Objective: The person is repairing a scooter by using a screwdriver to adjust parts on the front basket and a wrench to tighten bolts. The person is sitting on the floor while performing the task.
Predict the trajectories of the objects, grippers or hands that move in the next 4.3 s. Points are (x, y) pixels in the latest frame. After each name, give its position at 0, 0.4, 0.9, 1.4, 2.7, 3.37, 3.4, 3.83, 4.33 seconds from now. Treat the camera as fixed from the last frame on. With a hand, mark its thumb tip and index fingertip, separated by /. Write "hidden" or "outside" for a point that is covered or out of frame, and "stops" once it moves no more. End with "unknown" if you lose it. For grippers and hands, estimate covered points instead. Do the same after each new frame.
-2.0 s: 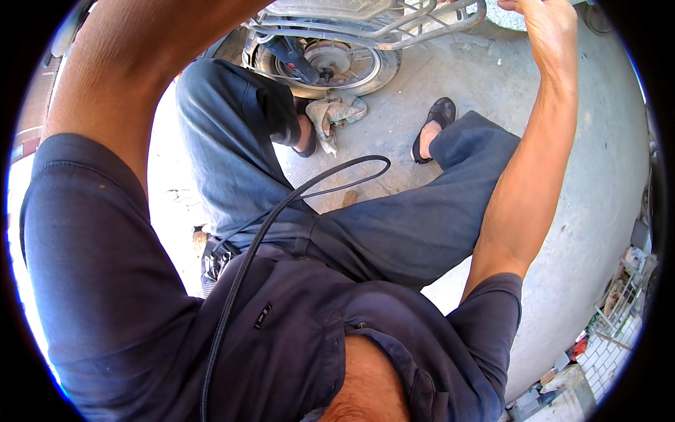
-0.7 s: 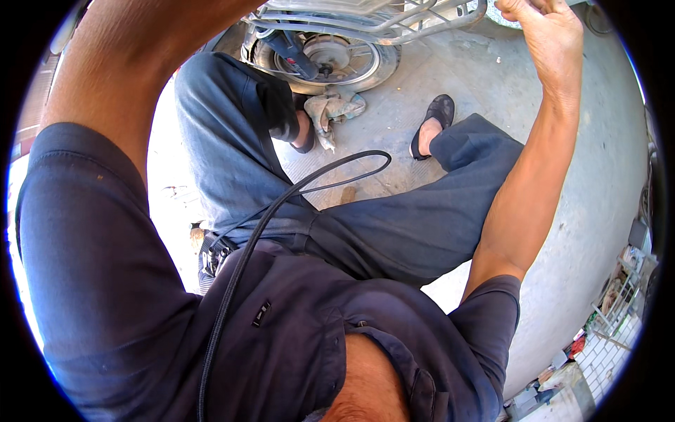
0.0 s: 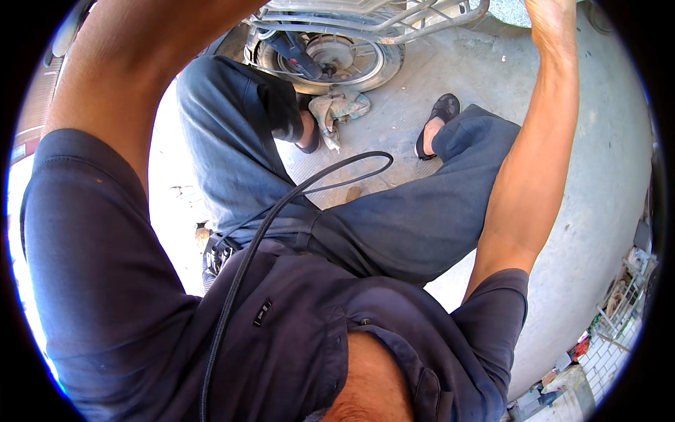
left hand: outside outside outside outside outside outside outside (441, 3)/outside (435, 6)/outside

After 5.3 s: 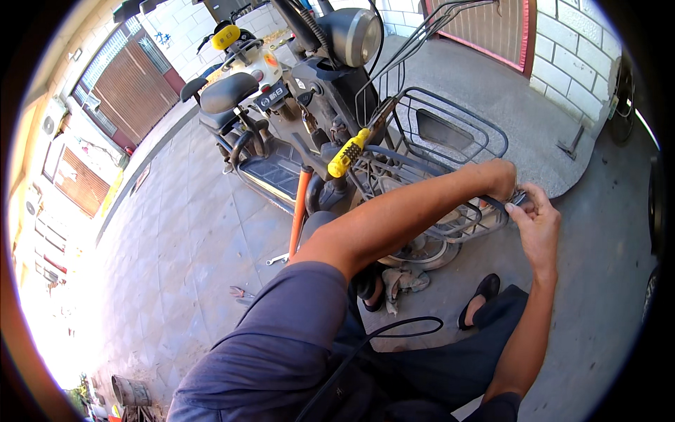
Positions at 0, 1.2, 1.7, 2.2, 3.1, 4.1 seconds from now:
flat metal multi-hole wrench: (517, 197) (521, 191) (550, 174) (473, 223) (352, 187) (311, 112)
left hand: (497, 202)/(497, 194) (493, 204)/(489, 196) (527, 163)/(520, 157) (459, 229)/(457, 235) (349, 209)/(357, 213) (302, 138)/(311, 139)
right hand: (516, 206)/(523, 187) (514, 199)/(523, 182) (581, 190)/(580, 176) (509, 215)/(495, 190) (341, 214)/(344, 207) (317, 158)/(326, 132)

